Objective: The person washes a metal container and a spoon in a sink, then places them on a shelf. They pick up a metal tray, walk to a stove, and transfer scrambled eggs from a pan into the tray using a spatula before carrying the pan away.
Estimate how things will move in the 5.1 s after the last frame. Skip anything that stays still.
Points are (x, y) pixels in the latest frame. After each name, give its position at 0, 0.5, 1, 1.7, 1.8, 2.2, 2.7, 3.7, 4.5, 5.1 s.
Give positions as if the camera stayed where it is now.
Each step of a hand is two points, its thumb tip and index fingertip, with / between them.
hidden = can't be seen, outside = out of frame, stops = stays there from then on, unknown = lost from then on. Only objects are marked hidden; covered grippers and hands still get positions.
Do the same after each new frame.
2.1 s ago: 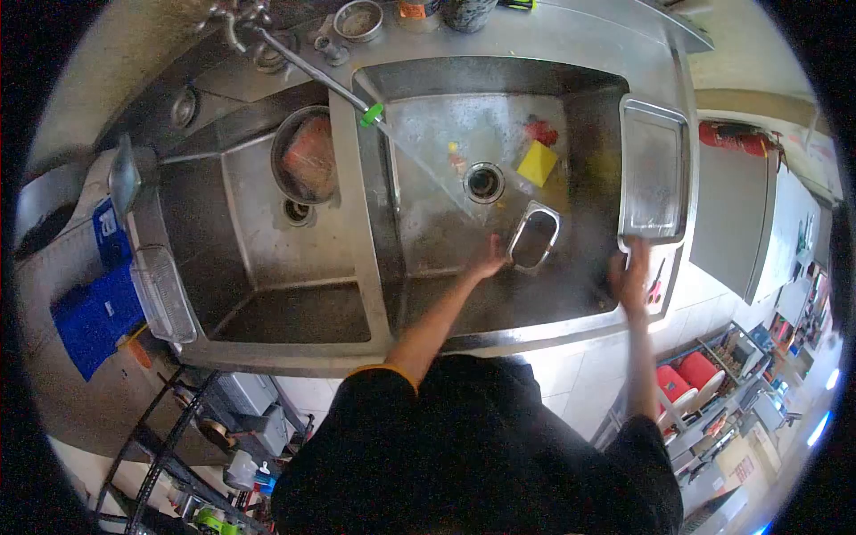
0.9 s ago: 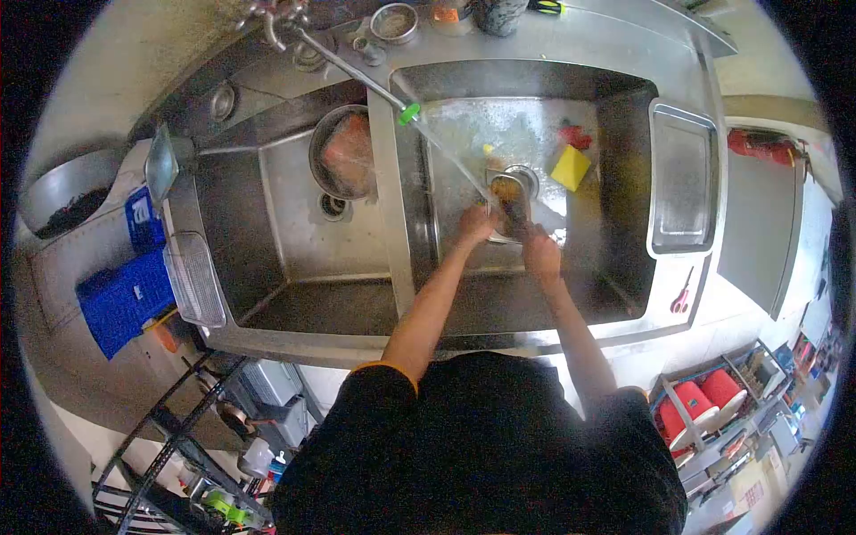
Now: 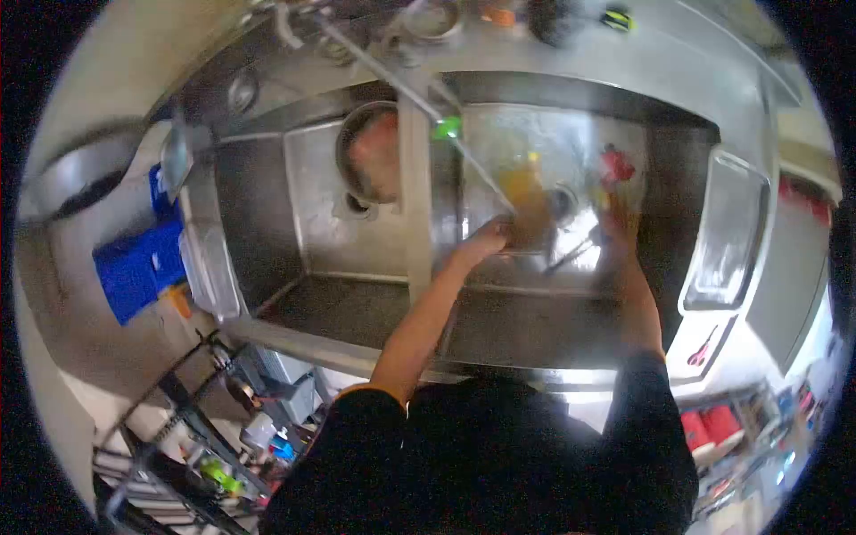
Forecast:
small rectangular metal container: (531, 223) (556, 176) (537, 237) (535, 246) (530, 243) (519, 232) (571, 203) (560, 197) (559, 180) (554, 219)
yellow sponge: (609, 203) (646, 260) (175, 172) (167, 140) (236, 108) (526, 258) hidden hidden (560, 202) (550, 233)
left hand: (517, 233)/(519, 234) (551, 211)/(549, 210) (540, 251)/(540, 245) (533, 258)/(530, 247) (528, 251)/(522, 240) (521, 265)/(517, 242) (543, 241)/(541, 207) (554, 202)/(534, 177) (532, 211)/(531, 194) (537, 193)/(522, 189)
right hand: (603, 199)/(610, 191) (623, 265)/(634, 246) (163, 199)/(154, 186) (136, 172)/(149, 170) (186, 146)/(204, 139) (529, 266)/(538, 243) (581, 207)/(560, 193) (597, 177)/(572, 167) (552, 205)/(557, 196) (531, 244)/(533, 218)

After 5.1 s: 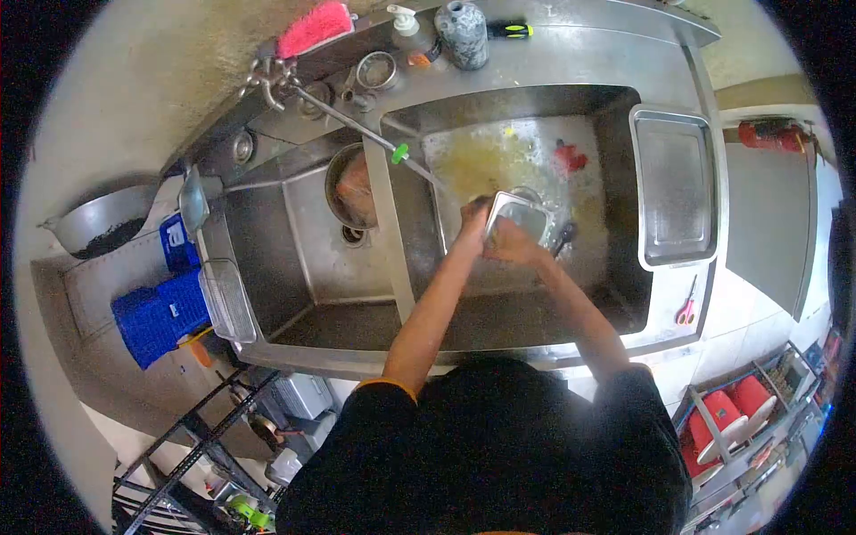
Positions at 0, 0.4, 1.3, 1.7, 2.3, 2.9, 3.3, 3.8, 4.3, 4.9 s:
small rectangular metal container: (516, 221) (490, 201) (505, 219) (497, 225) (484, 209) (489, 223) (507, 214) (509, 208) (516, 201) (517, 215)
yellow sponge: (502, 229) (499, 247) (522, 228) (521, 216) (516, 241) (565, 248) (527, 237) (521, 263) (489, 206) (523, 197)
left hand: (494, 200)/(486, 201) (480, 205)/(459, 201) (492, 219)/(478, 202) (483, 218)/(467, 204) (473, 194)/(461, 192) (475, 232)/(467, 213) (491, 227)/(486, 213) (497, 219)/(492, 212) stops
right hand: (491, 242)/(490, 221) (483, 214)/(483, 219) (519, 232)/(527, 209) (516, 220)/(524, 201) (515, 241)/(519, 238) (562, 249)/(571, 249) (529, 242)/(530, 228) (531, 263)/(529, 250) (501, 210)/(498, 201) (531, 188)/(532, 183)

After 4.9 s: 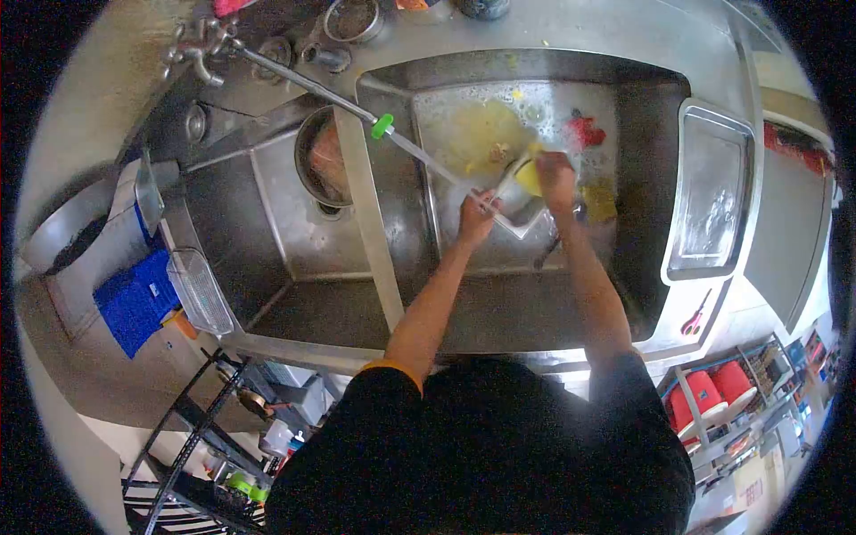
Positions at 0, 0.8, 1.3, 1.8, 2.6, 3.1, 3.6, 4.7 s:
small rectangular metal container: (522, 195) (507, 205) stops
black spoon: (556, 241) (567, 212) (581, 215) (552, 228) (558, 245) (549, 222) (544, 233) (490, 241)
yellow sponge: (530, 174) (541, 226) (558, 215) (586, 190) (563, 186) (550, 222) (522, 201) (595, 180)
left hand: (498, 203)/(494, 194) (467, 229)/(456, 215) (570, 199)/(563, 190) (556, 182)/(550, 173) (552, 205)/(548, 207) (533, 230)/(533, 221) (536, 229)/(529, 229) (483, 200)/(474, 191)
right hand: (539, 164)/(541, 158) (551, 219)/(566, 217) (575, 234)/(573, 224) (591, 213)/(593, 201) (560, 211)/(574, 189) (558, 219)/(559, 207) (540, 206)/(546, 197) (477, 190)/(486, 179)

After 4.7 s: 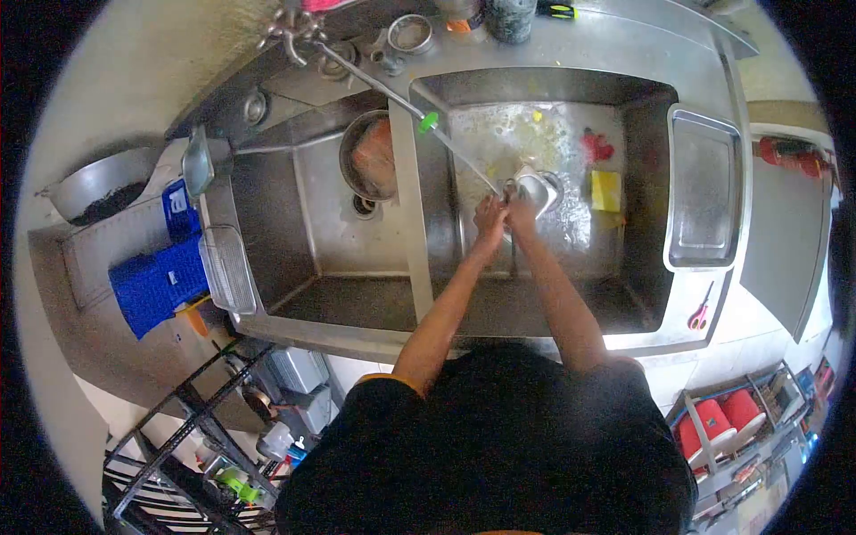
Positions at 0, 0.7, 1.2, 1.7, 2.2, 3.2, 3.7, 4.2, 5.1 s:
small rectangular metal container: (531, 197) (531, 197) (531, 197) (516, 229) (515, 211) (529, 215) (516, 201) (516, 231) (513, 247)
black spoon: (512, 227) (502, 160) (495, 147) (463, 193) (377, 230) (380, 221) (382, 219) (380, 219) (340, 242)
yellow sponge: (606, 190) (606, 190) (606, 190) (606, 190) (606, 190) (606, 190) (606, 190) (606, 190) (543, 232)
left hand: (506, 199)/(498, 195) (510, 165)/(521, 174) (498, 163)/(500, 164) (464, 224)/(463, 214) (404, 257)/(388, 248) (400, 250)/(385, 243) (402, 250)/(390, 243) (402, 251)/(388, 243) (353, 270)/(340, 266)
right hand: (501, 192)/(509, 184) (510, 198)/(498, 204) (520, 244)/(523, 226) (535, 218)/(529, 220) (535, 191)/(534, 191) (545, 210)/(535, 207) (527, 216)/(522, 203) (541, 232)/(542, 219) (535, 236)/(533, 213)

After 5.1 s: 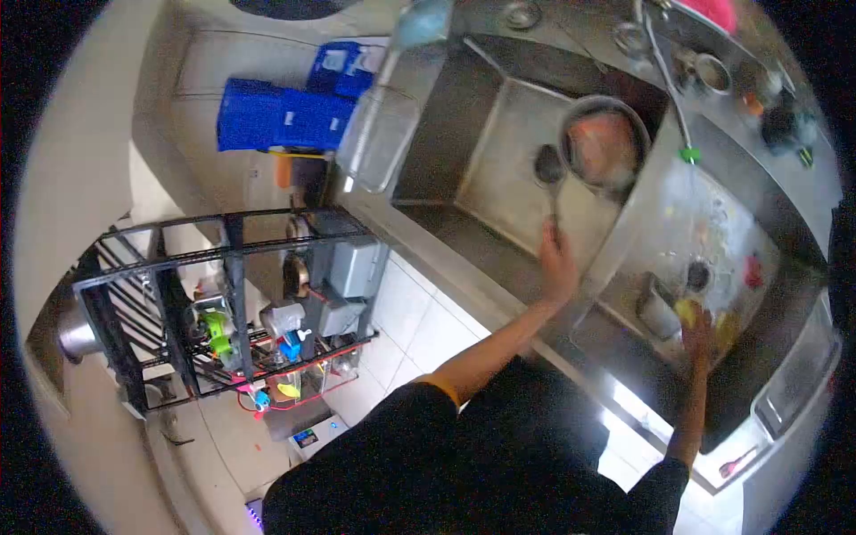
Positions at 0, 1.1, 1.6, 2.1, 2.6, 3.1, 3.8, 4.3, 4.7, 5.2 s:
small rectangular metal container: (659, 308) (682, 328) (689, 314) (681, 304) (677, 292) (713, 295) (694, 264) (683, 234) (685, 229) (688, 236)
black spoon: (552, 191) (418, 76) stops
yellow sponge: (689, 313) (686, 344) hidden hidden hidden (734, 327) (710, 342) stops
left hand: (549, 226)/(534, 212) (573, 189)/(573, 179) (693, 296)/(692, 286) (688, 297)/(681, 289) (682, 283)/(680, 282) (717, 300)/(701, 265) (681, 248)/(685, 254) (670, 225)/(663, 218) (675, 230)/(673, 211) (674, 235)/(674, 218)
right hand: (683, 311)/(692, 292) (674, 355)/(683, 346) (691, 342)/(688, 324) (652, 329)/(660, 309) (659, 337)/(664, 315) (721, 321)/(729, 319) (701, 347)/(712, 337) (684, 263)/(696, 256) (687, 256)/(693, 253) (682, 263)/(691, 256)

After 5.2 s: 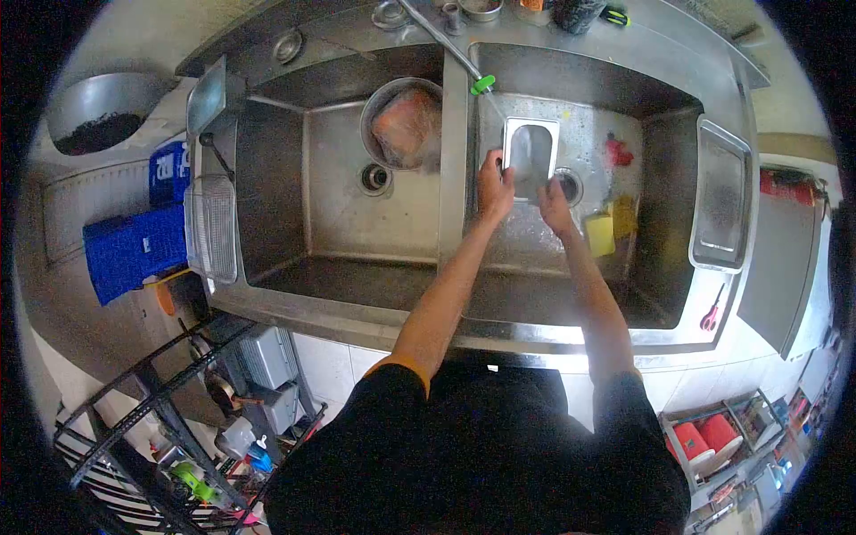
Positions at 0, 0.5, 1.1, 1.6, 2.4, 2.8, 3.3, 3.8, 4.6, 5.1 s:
small rectangular metal container: (530, 159) (538, 168) (542, 185) (537, 177) (568, 189) (549, 158) (545, 166) (295, 264) (230, 299) (249, 267)
left hand: (511, 166)/(502, 151) (518, 139)/(523, 146) (531, 157)/(528, 158) (540, 200)/(544, 185) (570, 209)/(571, 183) (538, 142)/(521, 127) (556, 183)/(515, 164) (316, 303)/(273, 273) (237, 319)/(228, 308) (255, 296)/(246, 285)
right hand: (539, 186)/(545, 175) (543, 208)/(542, 185) (562, 194)/(569, 170) (552, 191)/(551, 176) (598, 186)/(575, 175) (573, 171)/(563, 163) (561, 185)/(550, 185) (506, 45)/(507, 36) outside outside

